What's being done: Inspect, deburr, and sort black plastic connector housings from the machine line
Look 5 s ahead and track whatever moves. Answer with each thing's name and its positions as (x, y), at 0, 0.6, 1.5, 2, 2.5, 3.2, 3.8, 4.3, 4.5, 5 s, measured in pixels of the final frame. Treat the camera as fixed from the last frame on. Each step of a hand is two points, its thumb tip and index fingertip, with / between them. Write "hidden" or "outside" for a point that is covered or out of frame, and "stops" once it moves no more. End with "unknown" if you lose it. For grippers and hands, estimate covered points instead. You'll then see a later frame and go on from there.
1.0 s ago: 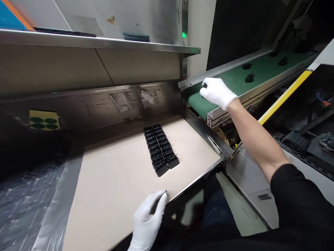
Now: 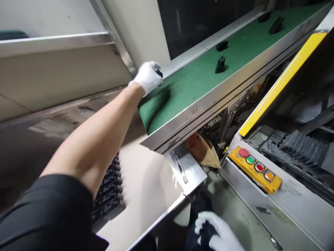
black plastic connector housing: (208, 234) outside outside outside outside outside outside outside outside outside
black plastic connector housing: (158, 73) outside outside outside outside outside outside outside outside outside
left hand: (165, 77)/(161, 70) outside outside outside outside outside outside outside outside outside
right hand: (203, 238)/(198, 220) outside outside outside/(158, 249) outside/(154, 250) outside outside outside outside outside

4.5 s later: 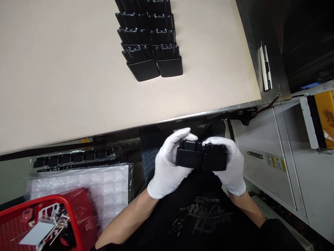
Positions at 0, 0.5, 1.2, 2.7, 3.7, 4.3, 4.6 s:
black plastic connector housing: (215, 158) (209, 157) (207, 154) (192, 148) (207, 147) (196, 142) (180, 134)
black plastic connector housing: (189, 155) (184, 155) (178, 156) (174, 150) (175, 155) (151, 157) (157, 158)
left hand: (200, 156)/(193, 130) (197, 151)/(178, 127) (185, 150)/(171, 132) (183, 147)/(171, 134) (179, 163)/(176, 127) (164, 166)/(173, 153) (182, 174)/(167, 151)
right hand: (204, 155)/(209, 143) (206, 151)/(200, 143) (196, 153)/(195, 141) (187, 152)/(183, 121) (208, 153)/(195, 121) (197, 143)/(182, 129) (182, 128)/(174, 138)

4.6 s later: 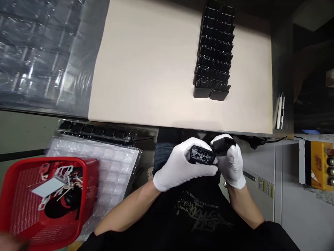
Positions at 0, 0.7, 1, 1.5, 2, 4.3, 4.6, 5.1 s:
black plastic connector housing: (223, 146) (244, 160) (256, 164) (247, 149) (238, 132) hidden hidden hidden
black plastic connector housing: (201, 155) (211, 157) (219, 158) (227, 147) (207, 130) hidden hidden hidden
left hand: (217, 171)/(210, 153) (228, 175)/(223, 155) (237, 177)/(227, 156) (233, 156)/(238, 145) (210, 123)/(214, 120) unknown
right hand: (231, 144)/(213, 146) (222, 164)/(225, 152) (234, 166)/(232, 156) (251, 147)/(239, 139) (246, 129)/(237, 122) outside outside outside

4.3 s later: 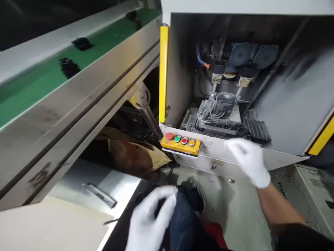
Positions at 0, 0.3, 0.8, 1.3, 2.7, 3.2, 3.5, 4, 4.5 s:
black plastic connector housing: (219, 68) (219, 68) (220, 65) (220, 63) outside hidden hidden hidden hidden
black plastic connector housing: (249, 71) (249, 71) (250, 68) (251, 67) (146, 202) hidden hidden hidden hidden
right hand: (230, 142)/(225, 145) (245, 75)/(252, 73) (237, 73)/(240, 72) (237, 73)/(241, 71) (122, 220)/(130, 222) unknown

